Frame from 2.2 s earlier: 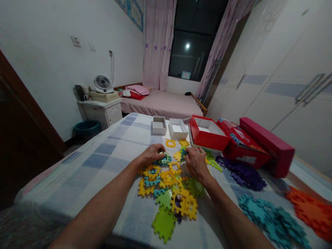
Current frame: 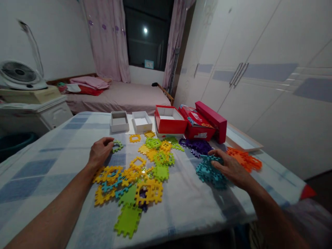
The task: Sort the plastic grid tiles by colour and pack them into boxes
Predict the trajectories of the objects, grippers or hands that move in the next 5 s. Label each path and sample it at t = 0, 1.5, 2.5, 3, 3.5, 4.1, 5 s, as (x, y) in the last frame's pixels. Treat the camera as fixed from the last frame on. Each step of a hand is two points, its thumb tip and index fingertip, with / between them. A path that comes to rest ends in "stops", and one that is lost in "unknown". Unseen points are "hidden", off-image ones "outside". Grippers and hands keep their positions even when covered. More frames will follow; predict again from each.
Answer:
bunch of teal tiles: (113, 184) (113, 184) (136, 163) (132, 173) (125, 186) (157, 157) (215, 170)
left hand: (112, 143)/(114, 140) (112, 143)/(115, 140) (112, 144)/(116, 141) (112, 144)/(116, 140) (113, 143)/(116, 140) (116, 144)/(119, 143) (119, 145)/(122, 146)
right hand: (212, 161)/(208, 156) (127, 175)/(122, 171) (137, 163)/(130, 161) (134, 172)/(126, 169) (123, 186)/(121, 177) (161, 156)/(154, 151) (214, 157)/(211, 154)

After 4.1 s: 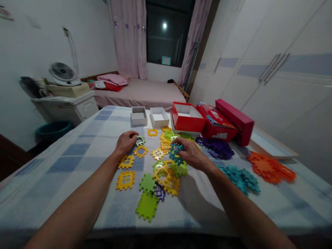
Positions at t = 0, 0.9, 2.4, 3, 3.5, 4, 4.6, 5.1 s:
bunch of teal tiles: (176, 152) (237, 174) hidden hidden hidden hidden hidden hidden
purple window tile: (159, 192) (159, 192) (177, 170) (210, 142) hidden hidden hidden hidden
bunch of green tiles: hidden hidden hidden (188, 138) (188, 138) (178, 138) stops
right hand: (179, 152)/(173, 147) (237, 160)/(233, 156) (180, 177)/(181, 165) (208, 142)/(213, 135) (173, 156)/(173, 147) (178, 144)/(177, 139) (186, 144)/(183, 140) (179, 141)/(182, 136)

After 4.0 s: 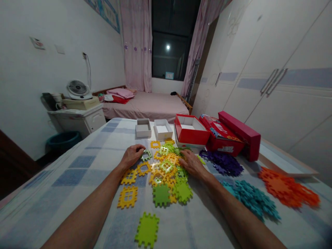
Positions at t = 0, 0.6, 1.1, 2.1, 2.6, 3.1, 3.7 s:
bunch of green tiles: (182, 151) (181, 153) (182, 152) (174, 152) (179, 151) (170, 147) (170, 144)
right hand: (181, 158)/(180, 152) (190, 157)/(187, 153) (182, 154)/(185, 148) (172, 156)/(175, 149) (177, 152)/(177, 151) (169, 150)/(170, 149) (173, 145)/(171, 147)

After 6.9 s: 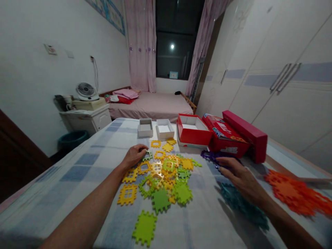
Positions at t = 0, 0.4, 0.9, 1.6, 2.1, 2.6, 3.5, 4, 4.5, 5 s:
bunch of green tiles: (196, 164) (196, 164) (194, 156) (194, 160) (181, 158) (183, 156) (194, 159) (191, 150) (179, 158) (184, 163)
solid yellow square tile: (187, 164) (187, 164) (187, 164) (187, 164) (187, 164) (187, 164) (187, 164) (193, 160) (197, 159) (197, 159)
right hand: (221, 168)/(217, 161) (166, 172)/(165, 159) (193, 157)/(192, 150) (197, 162)/(194, 155) (181, 161)/(180, 153) (187, 157)/(185, 153) (197, 164)/(192, 159) (190, 157)/(188, 157) (179, 162)/(179, 159) (185, 164)/(183, 156)

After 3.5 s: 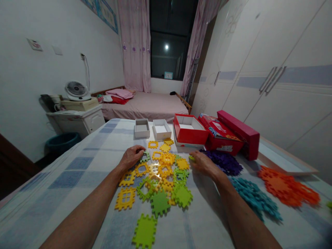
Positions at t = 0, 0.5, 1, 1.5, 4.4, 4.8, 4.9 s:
bunch of green tiles: (191, 158) (189, 150) (176, 158) (183, 163) outside (323, 209) (319, 208)
solid yellow square tile: (183, 164) (190, 160) (194, 158) stops
right hand: (195, 164)/(189, 159) (188, 157)/(185, 157) (177, 163)/(177, 159) (184, 165)/(181, 157) outside (244, 183)/(238, 169) (221, 194)/(214, 178)

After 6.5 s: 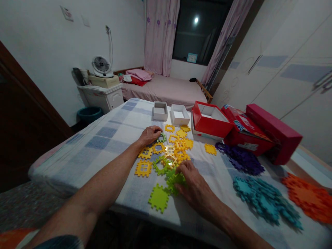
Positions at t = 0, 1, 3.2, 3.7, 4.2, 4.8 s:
bunch of solid green tiles: (175, 180) (162, 183) outside outside hidden hidden
right hand: (182, 185)/(176, 174) (165, 187)/(162, 170) outside unknown

